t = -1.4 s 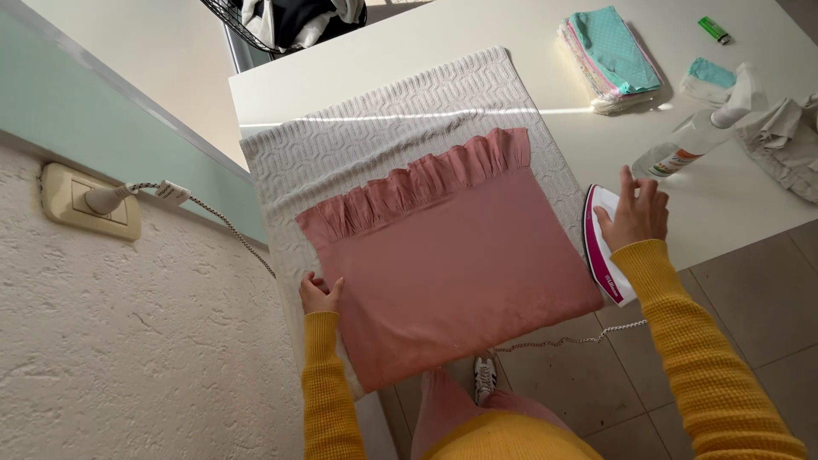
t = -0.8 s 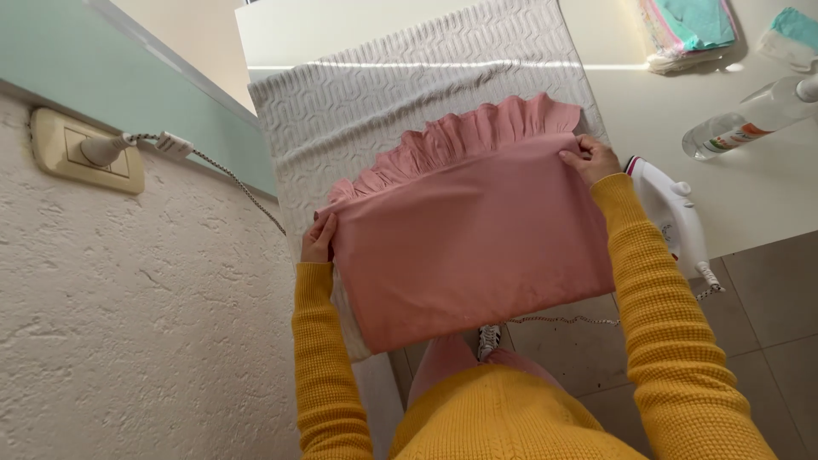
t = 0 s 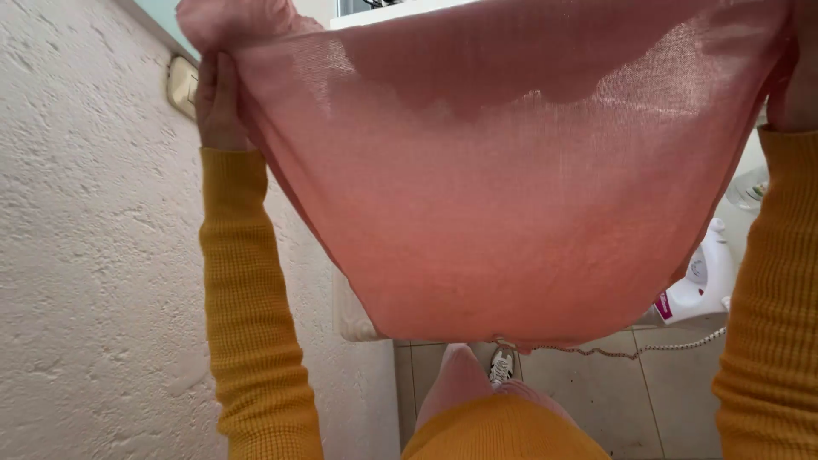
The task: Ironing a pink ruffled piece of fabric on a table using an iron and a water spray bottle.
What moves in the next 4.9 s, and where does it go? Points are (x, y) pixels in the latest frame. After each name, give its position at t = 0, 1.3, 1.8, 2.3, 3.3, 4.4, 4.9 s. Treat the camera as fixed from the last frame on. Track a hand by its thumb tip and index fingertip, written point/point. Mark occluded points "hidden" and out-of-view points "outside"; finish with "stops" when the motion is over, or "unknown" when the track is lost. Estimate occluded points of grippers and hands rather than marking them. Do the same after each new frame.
pink ruffled fabric: (505, 204) (480, 194) stops
white and magenta iron: (698, 275) (682, 269) (706, 312) (390, 294) (370, 223) (411, 231) (437, 232)
left hand: (221, 65)/(222, 34) (384, 297)/(378, 281) (369, 320)/(370, 308) (357, 271)/(352, 249) (359, 275)/(347, 251) (387, 220)/(376, 197) (405, 211)/(393, 185)
right hand: outside (696, 278)/(729, 261) (717, 306)/(728, 317) (392, 288)/(409, 286) (373, 212)/(394, 218) (417, 211)/(436, 218) (442, 221)/(461, 225)

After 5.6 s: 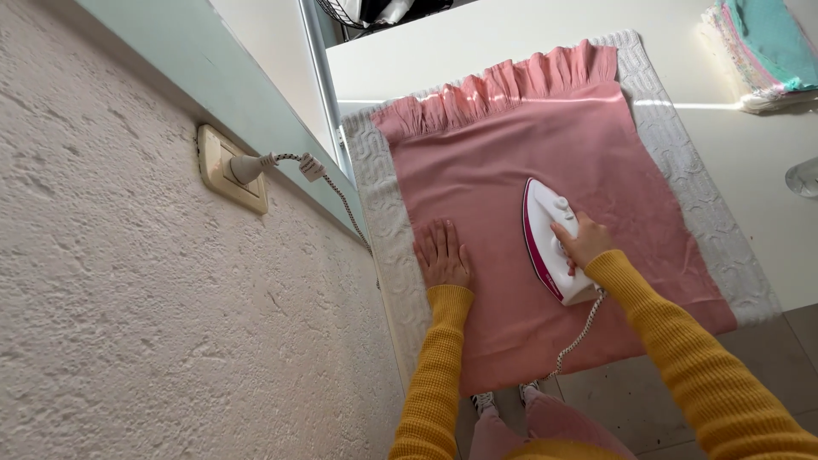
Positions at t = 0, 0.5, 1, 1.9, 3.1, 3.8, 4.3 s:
white and magenta iron: (557, 243) (585, 249) (603, 237) (632, 232) (642, 237) (618, 178) (596, 143)
left hand: (463, 246)/(446, 219) (486, 235)/(477, 218) (523, 240)/(517, 238) (437, 309)/(432, 302) (561, 212)/(547, 181) (570, 80)/(592, 71) (558, 81)/(578, 75)
right hand: (552, 228)/(567, 234) (580, 229)/(595, 238) (598, 223)/(611, 230) (631, 216)/(645, 228) (643, 222)/(653, 223) (613, 165)/(624, 172) (591, 124)/(607, 125)

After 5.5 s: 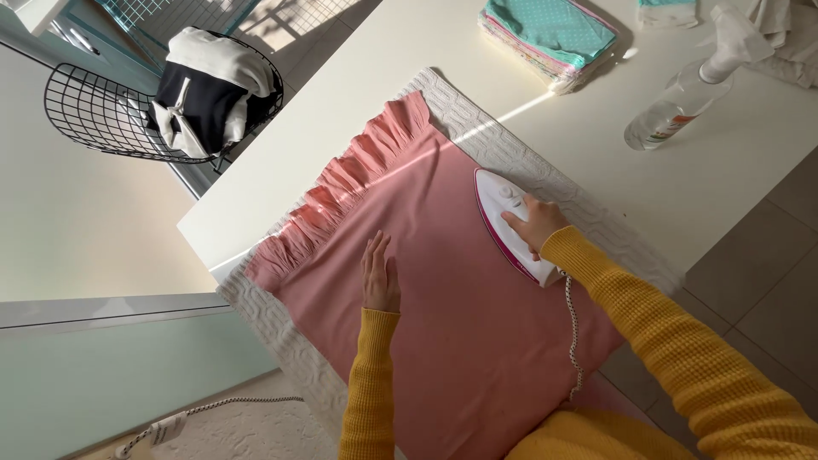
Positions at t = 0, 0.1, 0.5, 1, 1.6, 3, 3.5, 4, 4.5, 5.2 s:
white and magenta iron: (516, 226) (497, 241) (512, 241) (502, 262) (430, 369) (396, 337) (382, 383) (359, 381) (369, 392) (357, 372)
left hand: (394, 257)/(393, 237) (398, 279)/(394, 258) (413, 318)/(397, 297) (445, 293)/(440, 289) (284, 387)/(286, 395) (314, 414)/(295, 398) (312, 431)/(296, 413) (310, 440)/(291, 423) (312, 438)/(290, 425) (307, 449)/(300, 420)
right hand: (502, 215)/(519, 211) (482, 234)/(501, 228) (498, 224)/(517, 222) (492, 254)/(511, 245) (412, 384)/(427, 355) (370, 334)/(392, 311) (358, 379)/(377, 354) (339, 389)/(361, 358) (341, 395)/(360, 363) (329, 372)/(351, 347)

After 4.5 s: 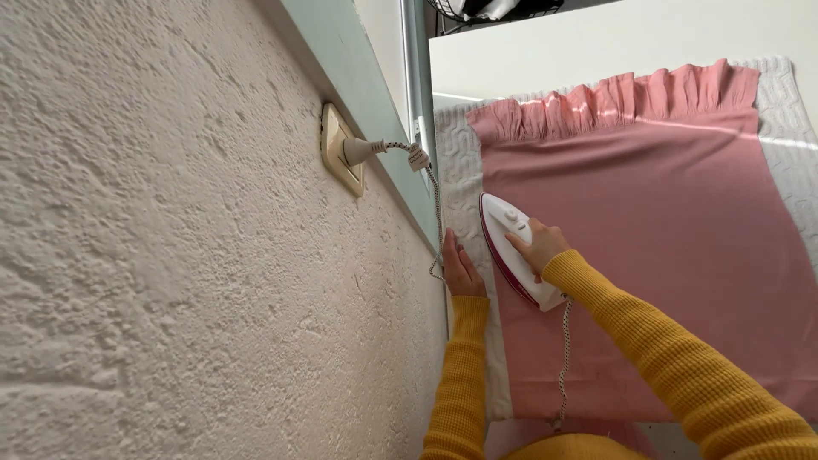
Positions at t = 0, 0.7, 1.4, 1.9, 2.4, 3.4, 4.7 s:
white and magenta iron: (519, 252) (511, 234) (782, 294) (780, 308) (734, 316) (666, 302) (569, 313)
left hand: (457, 249)/(445, 228) (443, 256)/(442, 235) (551, 254)/(539, 223) (550, 300)/(530, 267) (552, 304)/(534, 271) outside (487, 308)/(476, 281)
right hand: (503, 236)/(522, 228) (496, 216)/(515, 214) (792, 268)/(792, 286) (788, 285)/(794, 292) (738, 295)/(745, 295) (662, 283)/(676, 282) (559, 296)/(576, 288)

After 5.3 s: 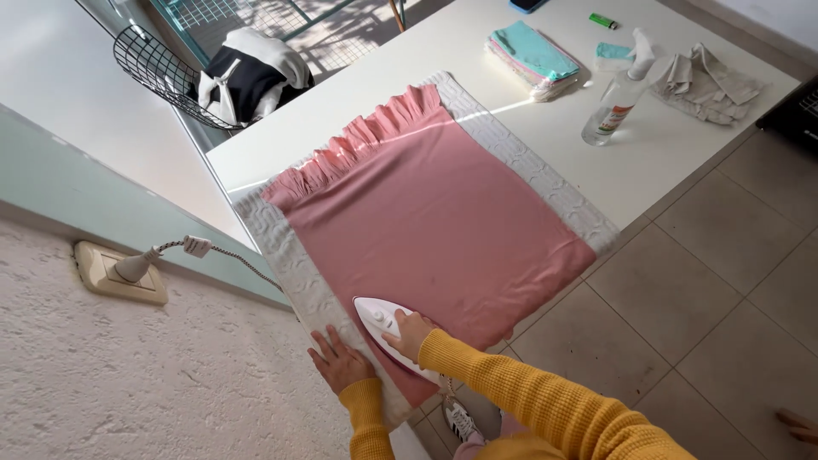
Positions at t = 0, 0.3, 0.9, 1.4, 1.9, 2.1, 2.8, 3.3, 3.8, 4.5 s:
white and magenta iron: (397, 336) (394, 335) (398, 323) (476, 260) (558, 226) (560, 218) (560, 237) (428, 359) (406, 357) (427, 362)
left hand: (345, 346)/(327, 325) (345, 345)/(327, 323) (348, 341)/(332, 318) (396, 306)/(371, 289) (402, 305)/(378, 287) (403, 307)/(380, 288) (401, 360)/(368, 353) (413, 401)/(390, 397) (413, 407)/(396, 407) (410, 406)/(394, 408)
right hand: (379, 328)/(396, 316) (376, 327)/(394, 314) (377, 318)/(398, 306) (468, 247)/(484, 245) (549, 208)/(562, 207) (553, 208)/(563, 209) (549, 226)/(558, 229) (417, 357)/(433, 341) (396, 357)/(417, 342) (416, 358)/(431, 339)

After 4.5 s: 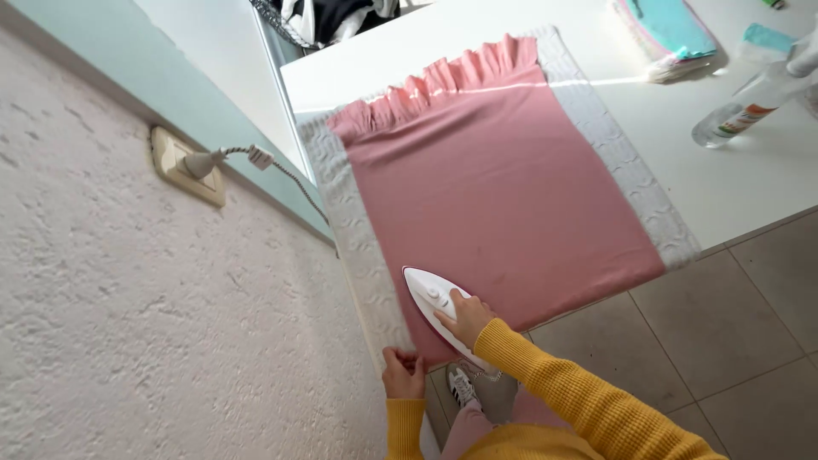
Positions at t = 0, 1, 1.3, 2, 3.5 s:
white and magenta iron: (446, 316) (624, 246) (627, 240) (437, 331) (668, 185)
left hand: (420, 353)/(405, 351) (414, 352)/(398, 354) (417, 352)/(401, 354) (405, 354)/(393, 345) (404, 304)/(392, 313)
right hand: (436, 309)/(454, 295) (618, 230)/(628, 230) (620, 222)/(629, 219) (429, 331)/(446, 316) (660, 178)/(686, 150)

